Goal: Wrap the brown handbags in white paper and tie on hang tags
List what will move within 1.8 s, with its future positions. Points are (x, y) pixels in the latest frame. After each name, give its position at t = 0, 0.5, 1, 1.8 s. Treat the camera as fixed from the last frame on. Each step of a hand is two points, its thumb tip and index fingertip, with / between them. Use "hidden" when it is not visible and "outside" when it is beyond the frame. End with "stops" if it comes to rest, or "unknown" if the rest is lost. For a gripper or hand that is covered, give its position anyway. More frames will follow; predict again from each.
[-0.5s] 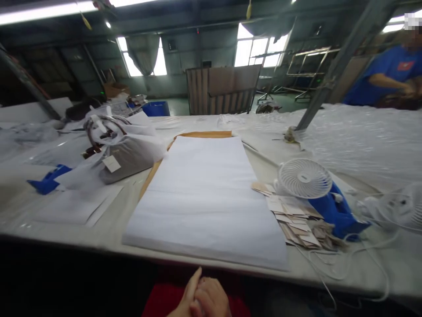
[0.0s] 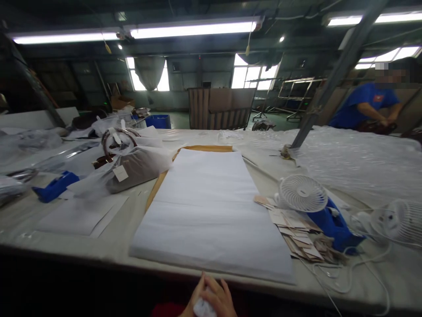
crumpled white paper wad: (204, 308) (225, 289) (244, 223) (276, 195)
right hand: outside/(201, 290) (220, 283)/(218, 283) (279, 212)/(291, 195) (310, 191)/(318, 187)

